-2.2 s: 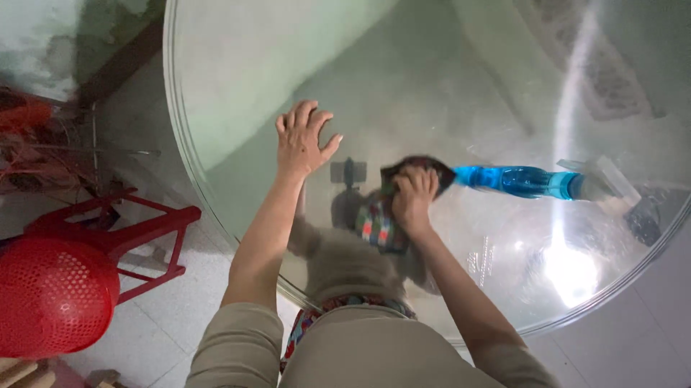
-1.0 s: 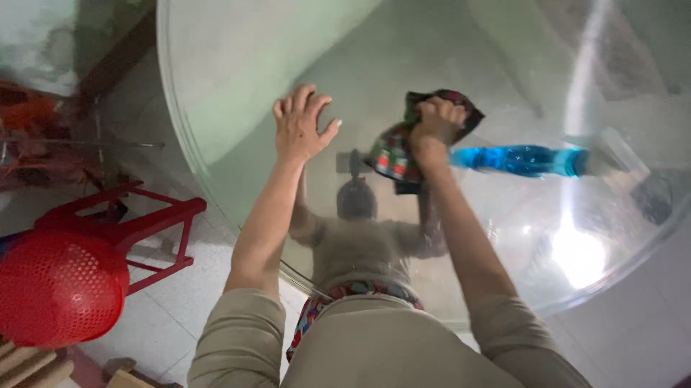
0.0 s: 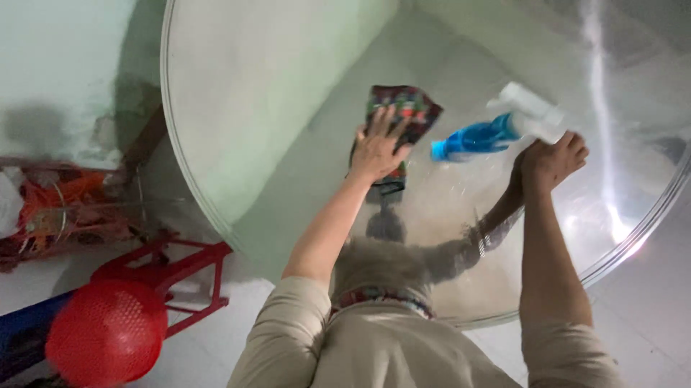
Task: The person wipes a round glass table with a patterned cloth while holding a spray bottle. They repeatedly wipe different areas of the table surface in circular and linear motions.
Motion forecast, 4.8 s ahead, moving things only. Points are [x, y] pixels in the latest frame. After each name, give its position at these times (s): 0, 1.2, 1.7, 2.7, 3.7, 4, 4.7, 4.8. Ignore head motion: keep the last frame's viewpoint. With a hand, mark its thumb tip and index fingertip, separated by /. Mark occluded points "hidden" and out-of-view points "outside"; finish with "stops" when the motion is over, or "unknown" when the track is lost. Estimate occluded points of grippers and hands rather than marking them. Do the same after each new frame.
multicolored checkered cloth: [394, 131] [359, 125] [367, 55] [259, 117] [217, 152] [239, 140] [281, 168] [233, 171]
left hand: [406, 143]/[406, 113] [378, 138]/[369, 109] [396, 62]/[373, 32] [281, 114]/[258, 97] [235, 143]/[209, 135] [264, 130]/[228, 127] [300, 179]/[277, 154] [258, 171]/[231, 154]
right hand: [544, 137]/[568, 131] [549, 136]/[556, 134] [543, 135]/[550, 136] [548, 135]/[558, 130] [554, 132]/[565, 125] [550, 131]/[567, 123] [548, 128]/[553, 126] [549, 128]/[553, 127]

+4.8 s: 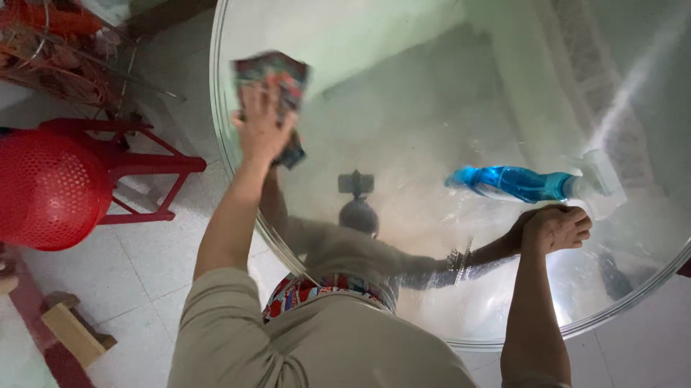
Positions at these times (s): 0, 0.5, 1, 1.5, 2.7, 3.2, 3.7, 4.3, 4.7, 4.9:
multicolored checkered cloth: [271, 102] [360, 139] [364, 228] [290, 163] [281, 191] [296, 220] [225, 81] [365, 81] [280, 10] outside
left hand: [295, 116]/[278, 85] [390, 153]/[366, 118] [378, 251]/[376, 216] [328, 168]/[287, 144] [276, 223]/[270, 189] [260, 238]/[275, 211] [209, 75]/[204, 56] outside outside outside
right hand: [564, 210]/[568, 211] [566, 213]/[567, 210] [565, 212]/[566, 208] [562, 211]/[566, 206] [270, 191]/[284, 165] [312, 215]/[322, 197] [235, 84]/[234, 61] [364, 75]/[378, 58] [272, 1]/outside outside

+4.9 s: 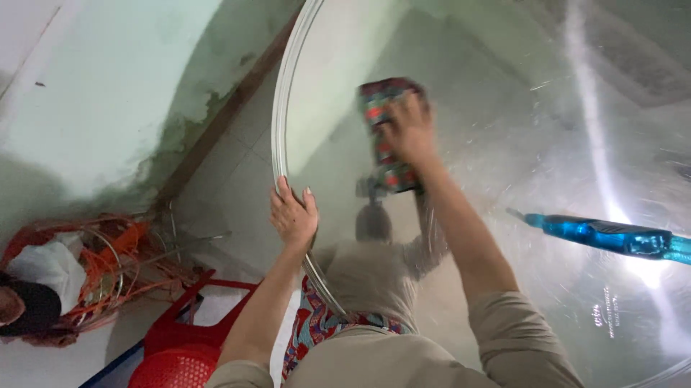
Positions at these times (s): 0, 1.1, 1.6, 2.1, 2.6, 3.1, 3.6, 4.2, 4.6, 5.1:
multicolored checkered cloth: [395, 131] [455, 101] [440, 193] [404, 107] [513, 150] [367, 114] [453, 69] [375, 153] [440, 65] [432, 72]
right hand: [382, 125]/[388, 105] [449, 91]/[459, 71] [436, 184]/[453, 167] [397, 88]/[401, 66] [514, 139]/[536, 126] [368, 104]/[364, 87] [451, 54]/[457, 35] [378, 141]/[372, 125] [443, 52]/[441, 33] [441, 61]/[432, 40]

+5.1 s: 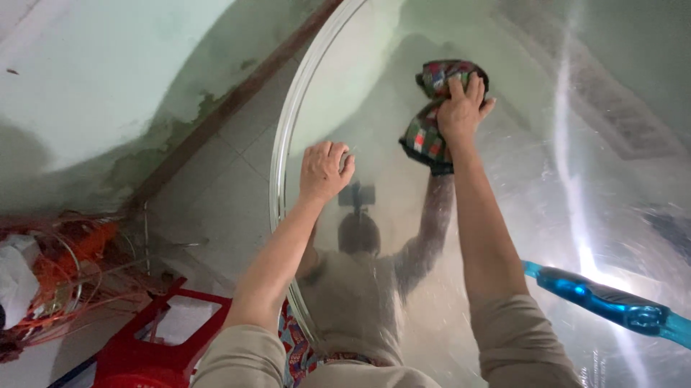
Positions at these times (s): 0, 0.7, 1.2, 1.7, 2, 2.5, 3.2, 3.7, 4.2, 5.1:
multicolored checkered cloth: [444, 114] [420, 131] [410, 135] [433, 116] [433, 144] [389, 168] [462, 78] [383, 185] [503, 108] [459, 206]
right hand: [454, 104]/[448, 83] [432, 114]/[423, 100] [420, 121]/[414, 109] [439, 106]/[438, 87] [441, 125]/[439, 110] [391, 151]/[389, 137] [461, 64]/[483, 50] [375, 177]/[371, 156] [503, 94]/[525, 77] [453, 199]/[453, 178]

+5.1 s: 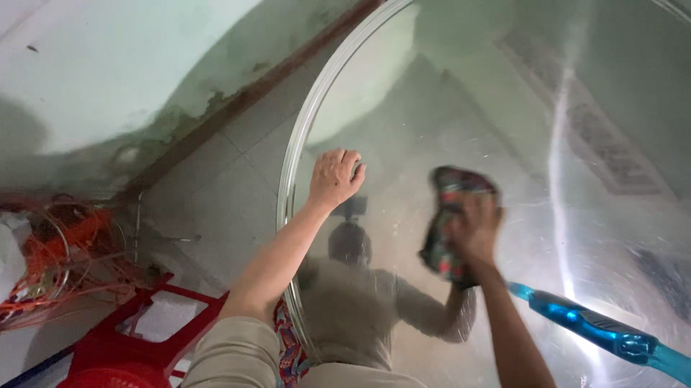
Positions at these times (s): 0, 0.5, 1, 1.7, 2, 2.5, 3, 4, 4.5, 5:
multicolored checkered cloth: [461, 224] [475, 90] [380, 142] [510, 117] [381, 98] [419, 171] [534, 137] [570, 220] [470, 174] [437, 214]
left hand: [361, 166]/[357, 161] [361, 162]/[356, 160] [359, 177]/[354, 165] [363, 167]/[355, 164] [367, 165]/[358, 161] [362, 170]/[355, 170] [362, 163]/[358, 165] [366, 168]/[362, 165] [366, 169]/[361, 164] [445, 200]/[443, 180]
right hand: [456, 216]/[457, 196] [476, 77]/[498, 61] [378, 136]/[378, 116] [521, 109]/[537, 99] [381, 83]/[378, 59] [419, 163]/[418, 143] [539, 128]/[565, 120] [576, 213]/[597, 206] [473, 167]/[492, 157] [496, 286]/[510, 279]

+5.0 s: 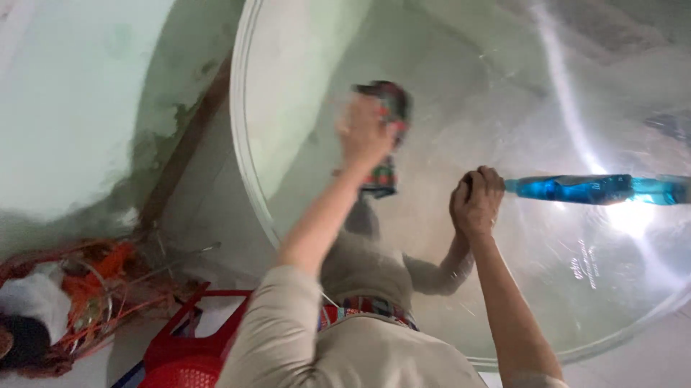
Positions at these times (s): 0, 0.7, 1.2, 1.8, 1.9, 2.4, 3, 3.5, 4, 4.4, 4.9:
multicolored checkered cloth: [381, 134] [298, 116] [291, 128] [349, 162] [350, 138] [364, 131] [392, 200] [416, 123] [406, 228] [433, 182] [467, 128]
left hand: [386, 118]/[373, 99] [293, 115]/[289, 88] [297, 122]/[270, 101] [354, 160]/[338, 130] [355, 135]/[338, 104] [370, 130]/[354, 103] [396, 199]/[389, 168] [422, 122]/[411, 91] [421, 240]/[417, 209] [445, 193]/[448, 164] [479, 140]/[481, 110]

